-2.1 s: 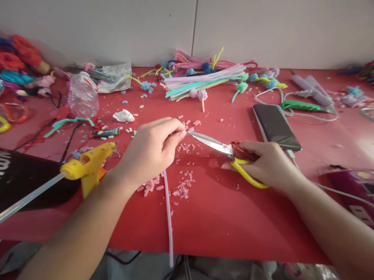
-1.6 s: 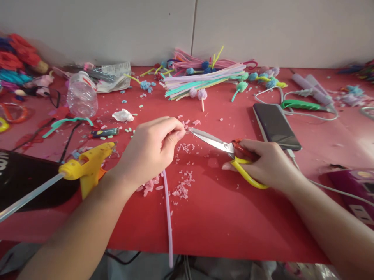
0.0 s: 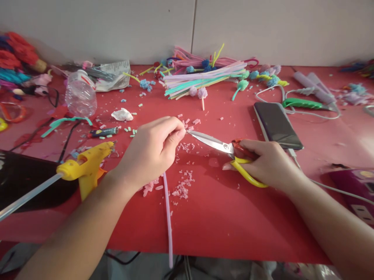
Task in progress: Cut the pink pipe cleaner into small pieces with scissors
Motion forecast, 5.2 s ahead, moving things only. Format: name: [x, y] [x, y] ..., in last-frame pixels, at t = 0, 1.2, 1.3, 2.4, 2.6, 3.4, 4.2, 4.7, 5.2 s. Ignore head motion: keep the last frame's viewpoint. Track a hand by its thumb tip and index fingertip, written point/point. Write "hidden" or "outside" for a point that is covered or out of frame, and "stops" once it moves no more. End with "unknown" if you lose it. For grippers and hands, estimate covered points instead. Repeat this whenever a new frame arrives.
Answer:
left hand: [182, 131]/[182, 141] [179, 128]/[174, 144] [179, 128]/[174, 143] [185, 128]/[177, 146] [185, 127]/[176, 145] [186, 127]/[179, 144] [186, 128]/[182, 143] [183, 127]/[182, 137] [183, 128]/[182, 138]

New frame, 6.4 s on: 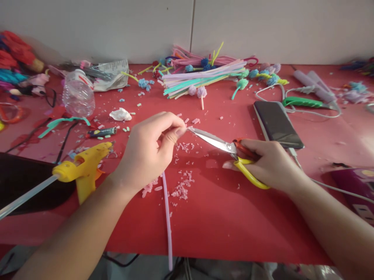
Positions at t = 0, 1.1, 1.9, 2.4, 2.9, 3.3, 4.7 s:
short pink pipe cleaner piece: [188, 128] [188, 129] [187, 130] [187, 130] [183, 130] [184, 128] [156, 142]
left hand: [183, 129]/[183, 138] [183, 128]/[182, 139] [184, 129]/[179, 145] [184, 130]/[180, 145] [181, 127]/[176, 145] [180, 127]/[173, 146] [152, 141]/[142, 155]

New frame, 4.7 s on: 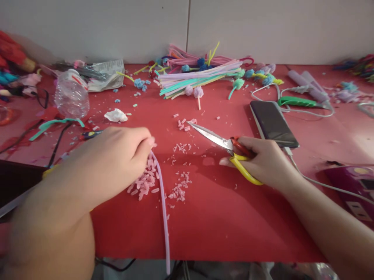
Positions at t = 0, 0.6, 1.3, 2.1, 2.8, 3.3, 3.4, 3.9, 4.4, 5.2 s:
scissors with yellow and red handles: [228, 145] [233, 143] [242, 135] [245, 130] [236, 127] [241, 125] [241, 125] [238, 137] [229, 147] [228, 147]
short pink pipe cleaner piece: hidden hidden [182, 119] [205, 145] [212, 156] [211, 154] [211, 155] [195, 138] [185, 128] [185, 129]
left hand: [149, 142]/[138, 157] [167, 147]/[158, 153] [181, 117]/[179, 120] [203, 143]/[199, 141] [206, 157]/[209, 155] [207, 156]/[208, 158] [207, 155]/[209, 158] [192, 138]/[189, 147] [180, 129]/[179, 138] [181, 129]/[179, 138]
right hand: [215, 161]/[250, 158] [218, 156]/[256, 158] [225, 150]/[259, 153] [223, 147]/[243, 150] [212, 162]/[231, 154] [212, 157]/[234, 153] [212, 157]/[234, 153] [217, 154]/[248, 155] [217, 163]/[247, 160] [216, 163]/[249, 159]

